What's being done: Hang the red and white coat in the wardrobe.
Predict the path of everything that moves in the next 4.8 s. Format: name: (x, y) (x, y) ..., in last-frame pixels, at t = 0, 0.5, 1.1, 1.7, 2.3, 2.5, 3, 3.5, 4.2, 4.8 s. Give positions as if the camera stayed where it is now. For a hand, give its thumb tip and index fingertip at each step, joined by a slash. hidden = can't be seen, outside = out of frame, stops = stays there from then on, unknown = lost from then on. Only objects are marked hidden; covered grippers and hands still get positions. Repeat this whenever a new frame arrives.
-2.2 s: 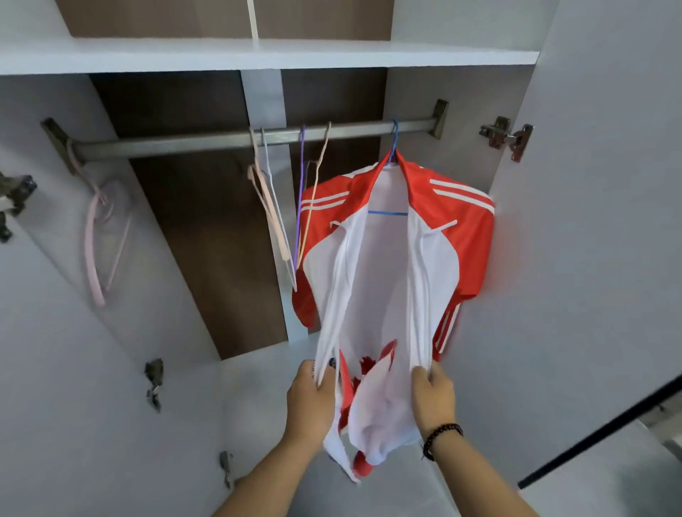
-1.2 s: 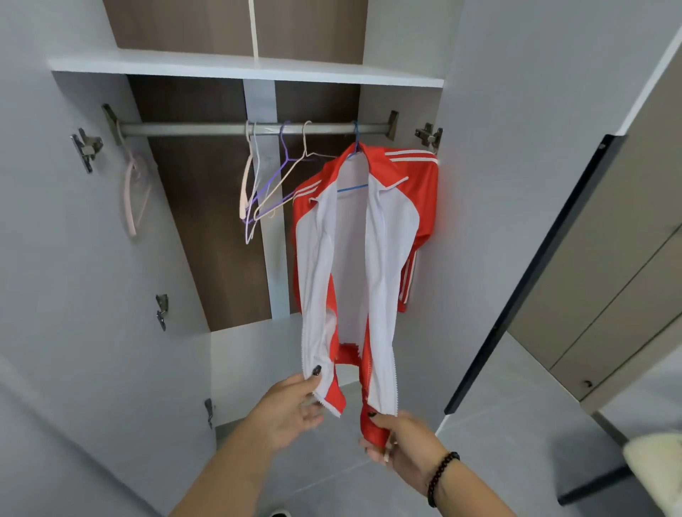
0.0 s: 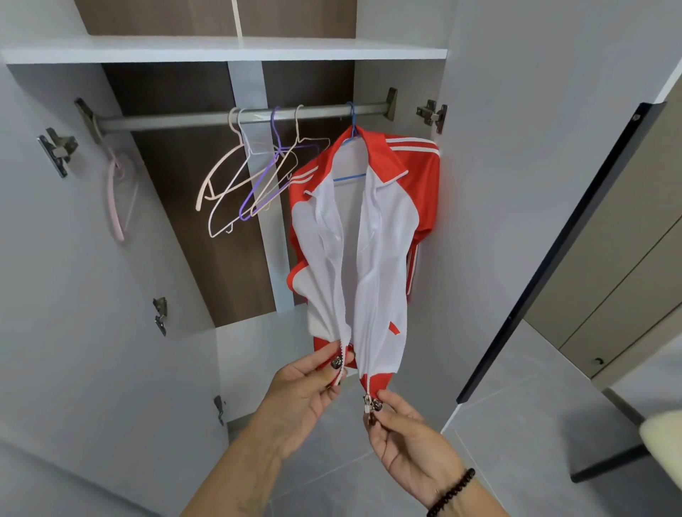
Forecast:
red and white jacket: (360, 250) (357, 247) (361, 248) (366, 249) (368, 250) (370, 251) (370, 257) (359, 241) (342, 200) (350, 200)
left hand: (343, 370)/(347, 344) (350, 355)/(342, 324) (365, 356)/(355, 327) (367, 357)/(356, 327) (365, 373)/(360, 346) (363, 370)/(359, 346) (355, 377)/(350, 353) (330, 349)/(321, 335) (327, 244)/(326, 253) (323, 266)/(317, 271)
right hand: (367, 422)/(364, 399) (360, 398)/(380, 391) (363, 397)/(390, 402) (370, 395)/(395, 401) (370, 392)/(377, 384) (365, 384)/(355, 379) (374, 364)/(373, 350) (373, 277)/(371, 264) (337, 228)/(336, 219) (350, 219)/(351, 210)

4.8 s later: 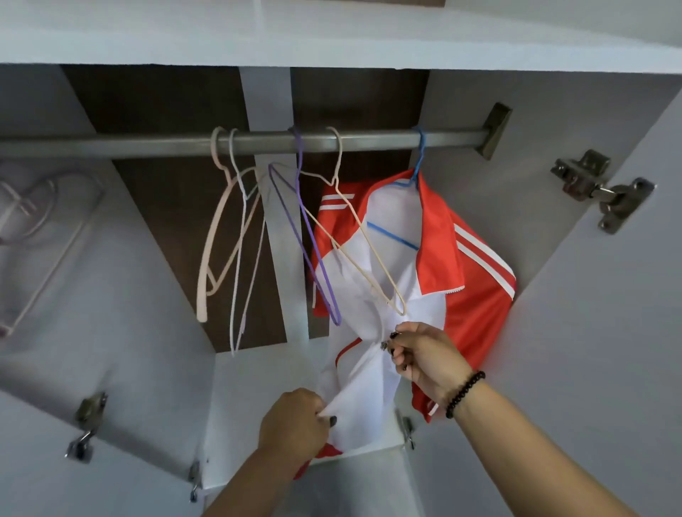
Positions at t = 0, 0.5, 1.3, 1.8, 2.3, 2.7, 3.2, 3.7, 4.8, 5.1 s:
red and white jacket: (396, 304) (429, 335) (408, 312) (399, 308) (401, 311) (400, 293) (396, 298) (392, 286) (387, 313) (387, 313)
left hand: (333, 415)/(321, 429) (444, 292)/(449, 272) (341, 354)/(351, 340) (371, 370)/(364, 365) (330, 395)/(326, 386) (376, 318)/(375, 313) (353, 324)/(347, 325) (361, 332)/(362, 336) outside outside
right hand: (392, 345)/(395, 332) (451, 419)/(445, 404) (397, 384)/(400, 381) (388, 355)/(386, 351) (401, 290)/(402, 279) (389, 303)/(386, 289) (391, 272)/(390, 260) (407, 335)/(400, 320) outside outside

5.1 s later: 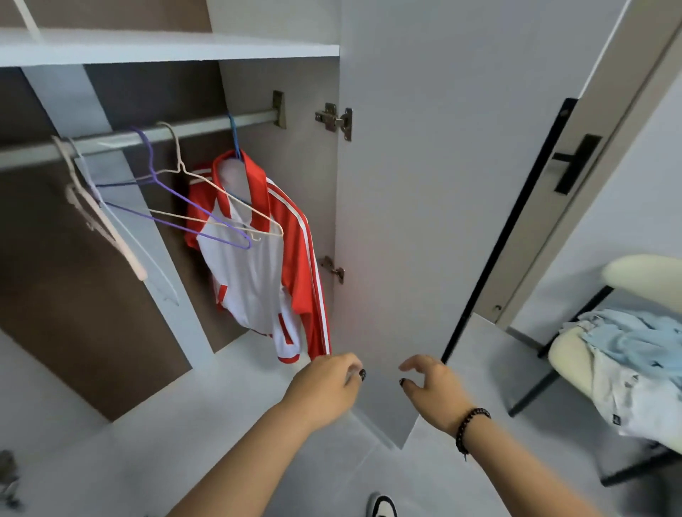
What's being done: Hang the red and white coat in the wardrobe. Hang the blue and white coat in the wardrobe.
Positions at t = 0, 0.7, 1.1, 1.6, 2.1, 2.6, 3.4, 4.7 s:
left hand: (355, 370)/(363, 364) (539, 405)/(519, 426) outside outside outside outside outside outside
right hand: (403, 376)/(398, 365) (584, 457)/(576, 443) outside outside outside outside outside outside

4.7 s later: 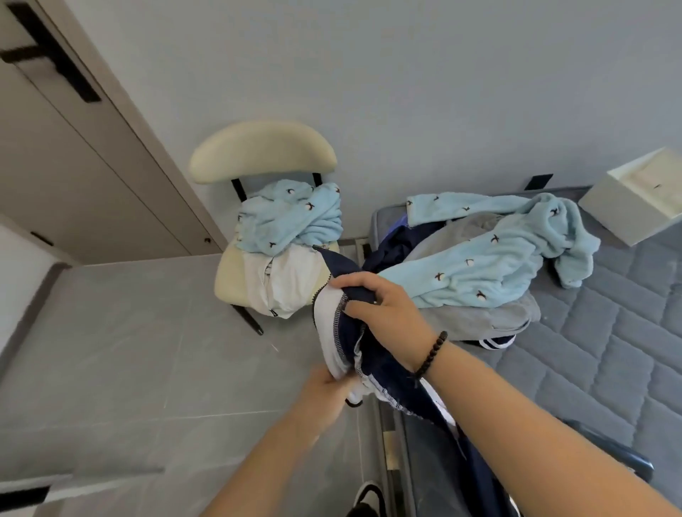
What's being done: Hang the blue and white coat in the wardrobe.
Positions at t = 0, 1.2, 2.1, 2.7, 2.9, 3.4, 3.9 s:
navy and white jacket: (400, 378) outside outside hidden hidden hidden hidden
left hand: (366, 373)/(366, 373) outside unknown

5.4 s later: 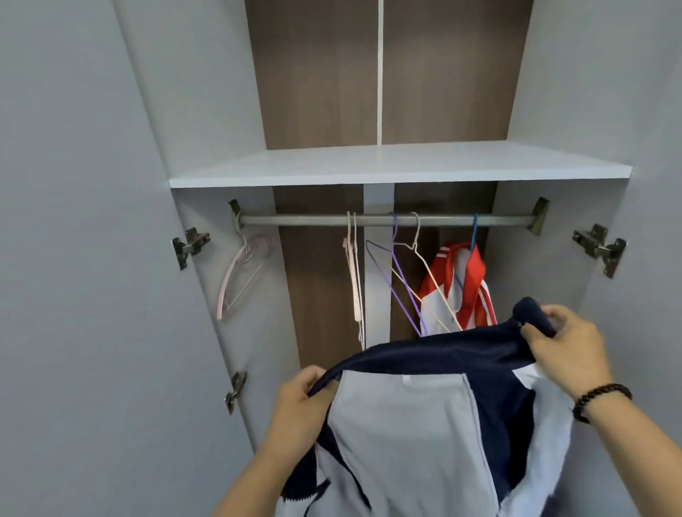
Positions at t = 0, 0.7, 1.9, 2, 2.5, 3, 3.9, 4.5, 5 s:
navy and white jacket: (421, 426) (414, 374) (306, 308) (302, 311) (309, 348) (338, 406) outside outside hidden
peach wire hanger: (423, 282) (423, 282) (428, 283) (432, 281) (463, 305) (476, 410) outside outside outside
left hand: (335, 383)/(328, 401) (360, 352)/(364, 334) (302, 284)/(302, 282) (301, 283)/(303, 285) (285, 306)/(292, 321) (321, 335)/(310, 354) outside outside outside
right hand: (521, 328)/(524, 318) (424, 309)/(419, 316) (416, 247)/(416, 250) (422, 242)/(422, 243) (463, 267)/(462, 276) (475, 382)/(475, 391) outside outside outside

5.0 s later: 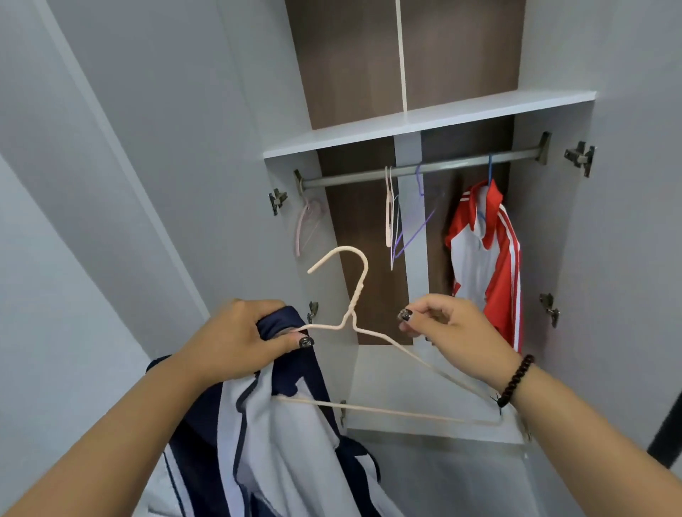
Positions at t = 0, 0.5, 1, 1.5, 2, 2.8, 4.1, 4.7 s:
navy and white jacket: (272, 432) (348, 354) (386, 368) (367, 390) (384, 389) (428, 396) (427, 405) (433, 388)
peach wire hanger: (352, 373) (404, 275) (448, 266) (414, 318) (360, 322) (397, 348) (432, 342) (450, 339)
left hand: (304, 335)/(287, 339) (349, 226)/(346, 225) (387, 216)/(368, 246) (349, 265)/(341, 288) (303, 309)/(306, 309) (346, 326)/(347, 334) (389, 322)/(380, 318) (413, 316)/(411, 333)
right hand: (404, 315)/(398, 323) (507, 336)/(498, 333) (411, 360)/(393, 354) (414, 358)/(423, 362) (501, 301)/(504, 306) (534, 291)/(545, 291) (502, 316)/(504, 320) (473, 323)/(483, 339)

